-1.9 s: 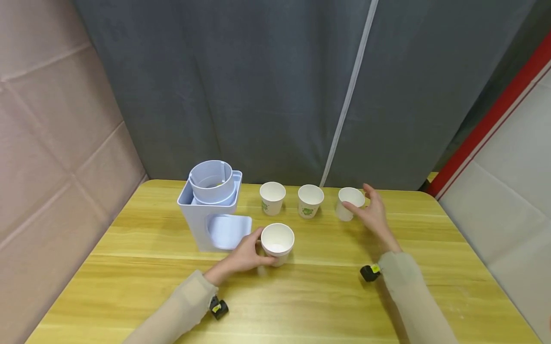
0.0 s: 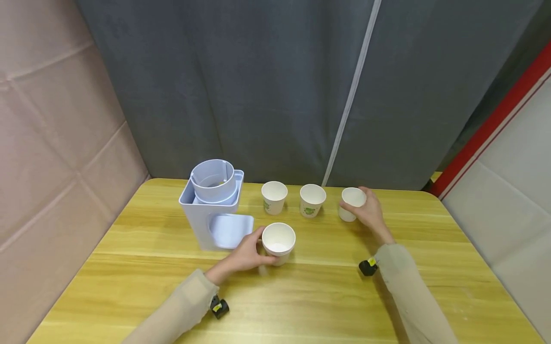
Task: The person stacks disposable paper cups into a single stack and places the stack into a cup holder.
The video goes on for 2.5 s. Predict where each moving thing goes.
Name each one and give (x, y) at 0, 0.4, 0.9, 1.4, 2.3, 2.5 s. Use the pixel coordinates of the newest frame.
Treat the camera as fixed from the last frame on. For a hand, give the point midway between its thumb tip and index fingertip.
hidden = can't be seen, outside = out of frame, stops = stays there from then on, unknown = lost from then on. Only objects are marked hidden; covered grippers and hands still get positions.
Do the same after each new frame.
white paper cup: (351, 204) (356, 204) (355, 202) (351, 199) (326, 193) (317, 193)
right hand: (353, 197) (357, 197) (356, 195) (351, 193) (323, 189) (314, 189)

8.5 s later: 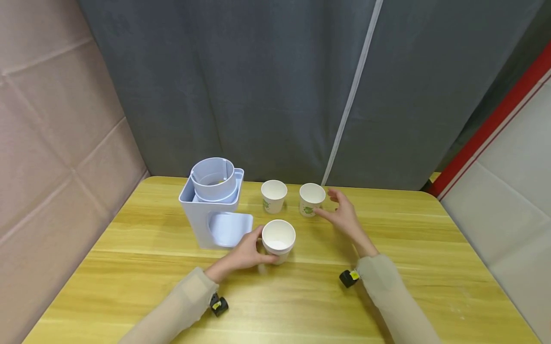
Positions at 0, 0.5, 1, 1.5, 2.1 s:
right hand: (322, 200) (320, 193) (315, 192) stops

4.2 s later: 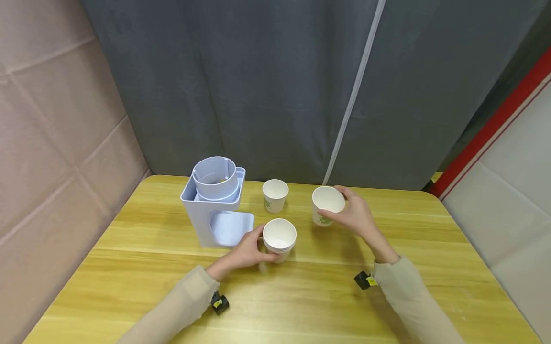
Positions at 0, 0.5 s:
white paper cup with green logo: (327, 204) (313, 199)
right hand: (327, 201) (312, 198)

